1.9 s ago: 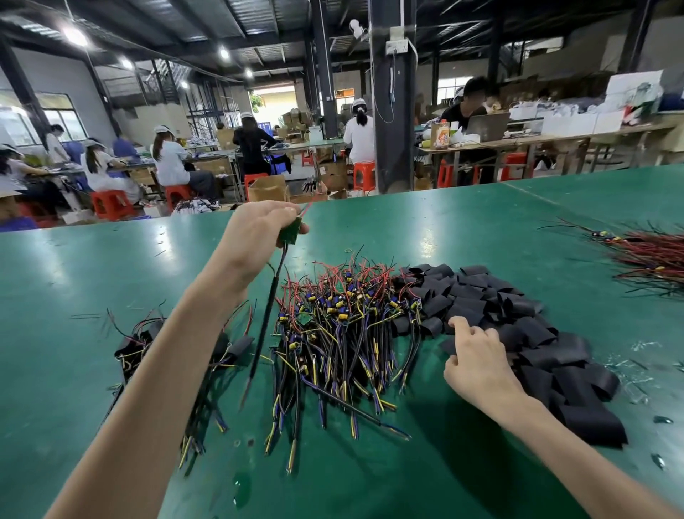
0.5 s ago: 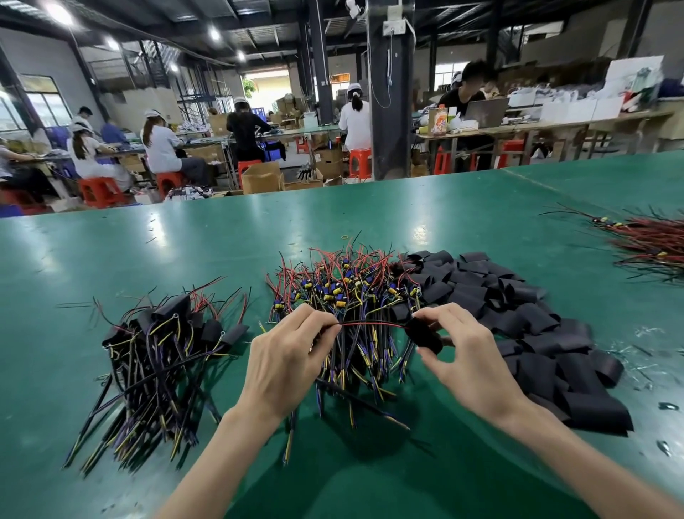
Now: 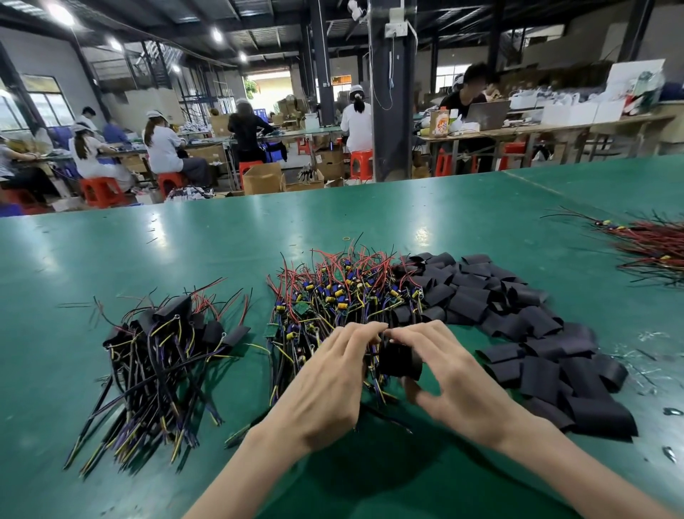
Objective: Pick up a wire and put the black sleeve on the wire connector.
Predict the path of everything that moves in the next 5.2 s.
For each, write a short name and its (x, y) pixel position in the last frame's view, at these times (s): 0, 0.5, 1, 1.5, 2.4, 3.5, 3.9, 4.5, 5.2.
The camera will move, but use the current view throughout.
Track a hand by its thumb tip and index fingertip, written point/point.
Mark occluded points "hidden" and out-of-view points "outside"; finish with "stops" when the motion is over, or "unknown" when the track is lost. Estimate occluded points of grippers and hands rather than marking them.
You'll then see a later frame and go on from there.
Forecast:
black wire with connector and red leads: (376, 348) (371, 370) (365, 367) (366, 361) (366, 364) (364, 369) (359, 367) (177, 283) (159, 312)
black sleeve: (400, 360) (404, 361) (407, 356) (402, 364) (397, 367) (387, 372) (381, 370) (198, 274) (167, 301)
left hand: (360, 367)/(385, 320) (365, 362)/(342, 317) (364, 370)/(347, 381) (364, 365)/(348, 357) (363, 363)/(350, 357) (371, 372)/(368, 367) (367, 366)/(366, 361) (177, 284)/(173, 279) (234, 345)/(231, 329)
right hand: (404, 382)/(384, 330) (401, 378)/(388, 337) (402, 373)/(393, 333) (400, 378)/(390, 331) (398, 383)/(390, 334) (392, 386)/(382, 351) (387, 387)/(380, 347) (421, 341)/(413, 321) (425, 346)/(411, 337)

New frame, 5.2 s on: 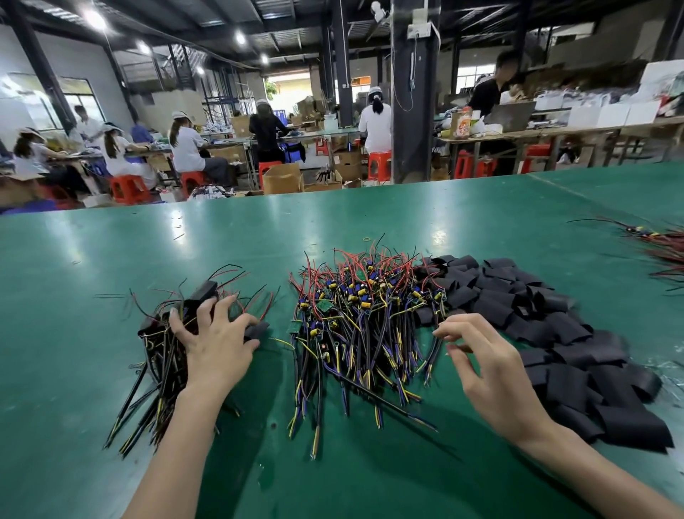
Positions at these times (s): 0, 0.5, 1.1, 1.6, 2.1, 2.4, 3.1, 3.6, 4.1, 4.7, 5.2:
black wire with connector and red leads: hidden hidden (320, 360) (320, 350) (320, 342) (327, 354) (295, 329) (314, 323) (324, 328) (337, 325) (338, 332)
black sleeve: hidden hidden hidden hidden hidden hidden hidden hidden (463, 348) (447, 328) (449, 332)
black wire with connector and red leads: (338, 375) (338, 375) (338, 375) (338, 375) (338, 375) (338, 375) (305, 385) (344, 360) stops
left hand: (259, 339)/(257, 323) (234, 330)/(234, 327) (341, 348)/(308, 367) (326, 346)/(317, 348) (327, 326)/(325, 342) (340, 336)/(319, 368) (298, 324)/(301, 332) (322, 308)/(336, 317) (354, 330)/(347, 335) (348, 327)/(345, 333) (361, 337)/(356, 332)
right hand: (450, 347)/(436, 337) (457, 353)/(435, 342) (512, 333)/(479, 322) (510, 336)/(516, 323) (490, 335)/(495, 328) (474, 341)/(478, 339) (467, 350)/(466, 338) (464, 345)/(470, 350) (454, 349)/(446, 311) (448, 339)/(451, 287) (446, 344)/(440, 294)

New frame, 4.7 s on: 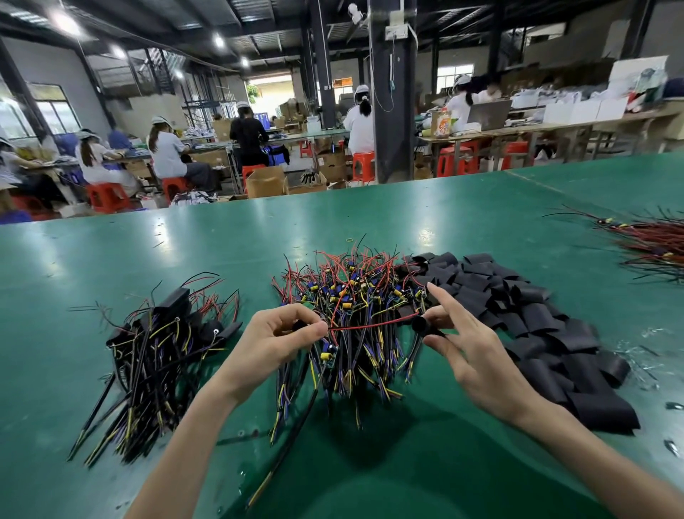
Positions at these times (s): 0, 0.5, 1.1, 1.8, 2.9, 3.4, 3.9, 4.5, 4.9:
black wire with connector and red leads: (314, 327) (317, 335) (374, 359) (372, 366) (374, 371) (366, 362) (366, 374) (178, 289) (160, 314)
black sleeve: (424, 325) (426, 329) (403, 353) (396, 368) (393, 373) (387, 359) (386, 374) (187, 273) (164, 299)
left hand: (326, 329)/(323, 336) (339, 338)/(335, 333) (370, 365)/(373, 351) (374, 374)/(380, 367) (376, 376)/(366, 368) (369, 367)/(366, 355) (364, 376)/(368, 355) (178, 296)/(170, 269) (162, 326)/(173, 313)
right hand: (426, 336)/(426, 285) (425, 341)/(416, 292) (399, 367)/(389, 315) (396, 378)/(387, 325) (387, 388)/(376, 341) (403, 387)/(398, 333) (401, 393)/(393, 352) (393, 374)/(402, 311) (396, 379)/(402, 318)

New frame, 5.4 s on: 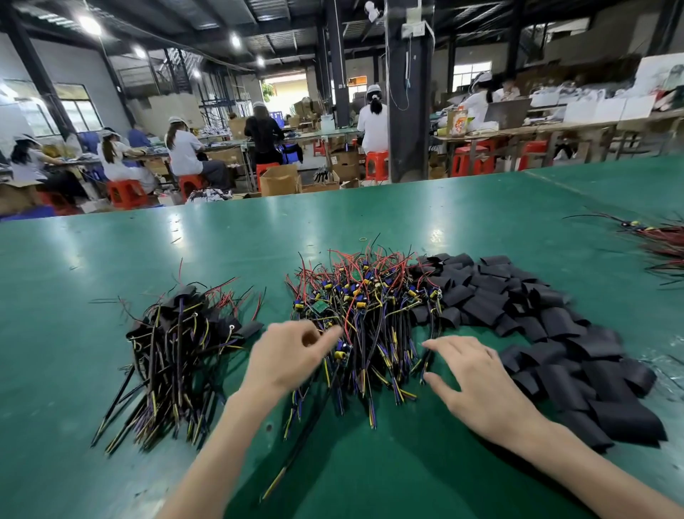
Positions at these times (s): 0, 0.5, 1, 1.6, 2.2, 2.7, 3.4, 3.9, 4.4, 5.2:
black wire with connector and red leads: (339, 353) (337, 343) (328, 312) (333, 354) (328, 351) (324, 330) (328, 329) (332, 336) (333, 339) (390, 354)
black sleeve: hidden hidden hidden (471, 335) (460, 336) (449, 341) (442, 338) (439, 334) (441, 333) (423, 363)
left hand: (343, 331)/(319, 353) (344, 354)/(335, 338) (338, 335)/(340, 301) (343, 355)/(324, 344) (341, 357)/(321, 347) (338, 339)/(332, 330) (323, 325)/(331, 328) (332, 330)/(333, 335) (342, 343)/(333, 336) (389, 362)/(395, 342)
right hand: (420, 368)/(415, 335) (458, 338)/(453, 327) (470, 325)/(485, 316) (456, 337)/(470, 326) (445, 345)/(447, 314) (435, 353)/(436, 326) (431, 359)/(431, 332) (428, 355)/(429, 325) (431, 354)/(426, 322) (420, 381)/(410, 350)

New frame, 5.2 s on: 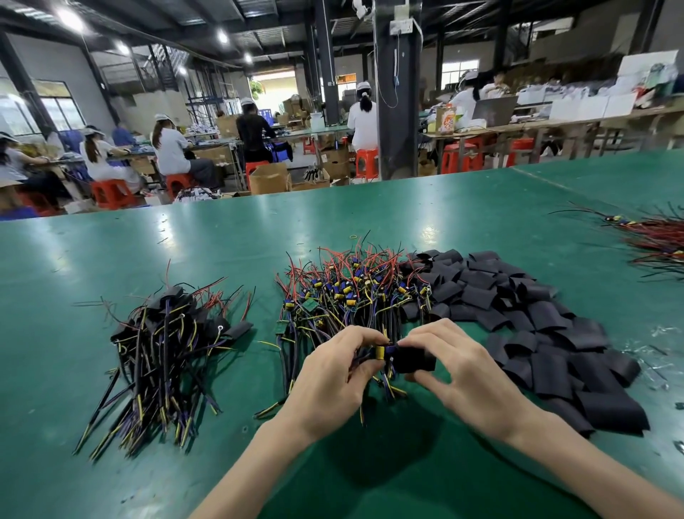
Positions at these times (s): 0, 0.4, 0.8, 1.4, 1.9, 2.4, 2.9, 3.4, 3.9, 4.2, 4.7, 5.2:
black wire with connector and red leads: (379, 352) (383, 360) (387, 361) (379, 357) (219, 284) (156, 311) hidden hidden hidden hidden hidden hidden
black sleeve: (413, 360) (413, 362) (415, 363) (410, 364) (244, 274) (172, 298) stops
black wire with connector and red leads: hidden hidden hidden hidden hidden hidden (290, 328) (280, 294) (315, 329) (323, 325) (328, 326) (326, 320)
black sleeve: hidden hidden hidden hidden hidden hidden hidden (447, 330) (425, 363) (429, 362) (435, 366) (447, 337)
left hand: (379, 360)/(385, 339) (384, 367)/(388, 340) (386, 367)/(388, 347) (389, 364)/(386, 350) (230, 286)/(212, 262) (169, 320)/(148, 295) (307, 329)/(292, 332) (275, 308)/(281, 303) (287, 344)/(293, 328) (327, 324)/(317, 302) (325, 327)/(326, 312) (326, 321)/(325, 311)
right hand: (410, 378)/(400, 347) (410, 381)/(399, 347) (404, 377)/(396, 349) (402, 380)/(394, 350) (404, 376)/(399, 325) (411, 371)/(405, 327) (475, 360)/(477, 339) (434, 341)/(428, 313) (414, 363)/(403, 341) (432, 368)/(408, 337) (423, 373)/(419, 346) (428, 346)/(430, 323)

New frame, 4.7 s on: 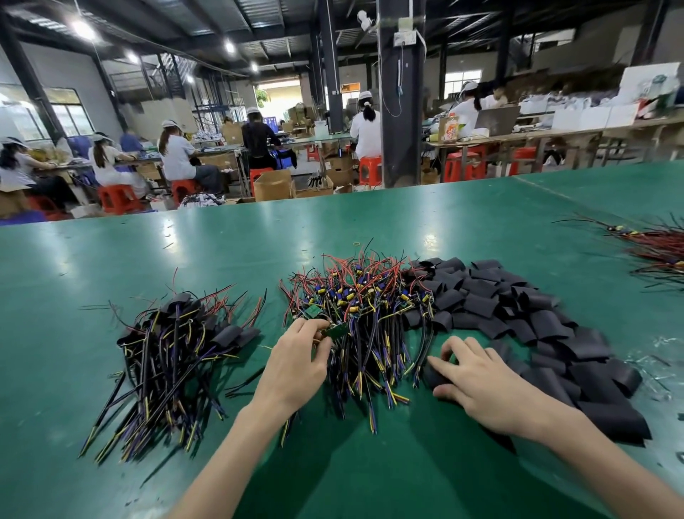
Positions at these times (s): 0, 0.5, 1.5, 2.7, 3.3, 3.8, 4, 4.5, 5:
black wire with connector and red leads: (331, 333) (330, 326) (360, 353) (381, 365) (386, 359) (390, 360) (390, 363) (386, 361) (311, 313)
black sleeve: (437, 373) (449, 344) (439, 341) (411, 367) (411, 369) (417, 367) (415, 368) (410, 370) (333, 308)
left hand: (328, 333)/(330, 319) (330, 327)/(329, 318) (357, 356)/(356, 343) (378, 354)/(370, 365) (390, 359)/(386, 354) (382, 359)/(390, 340) (386, 361)/(386, 353) (388, 368)/(384, 350) (312, 317)/(310, 301)
right hand: (425, 380)/(421, 353) (431, 354)/(433, 330) (438, 369)/(427, 328) (399, 383)/(395, 347) (399, 383)/(392, 348) (399, 380)/(391, 350) (400, 384)/(393, 350) (397, 388)/(388, 348) (401, 373)/(405, 316)

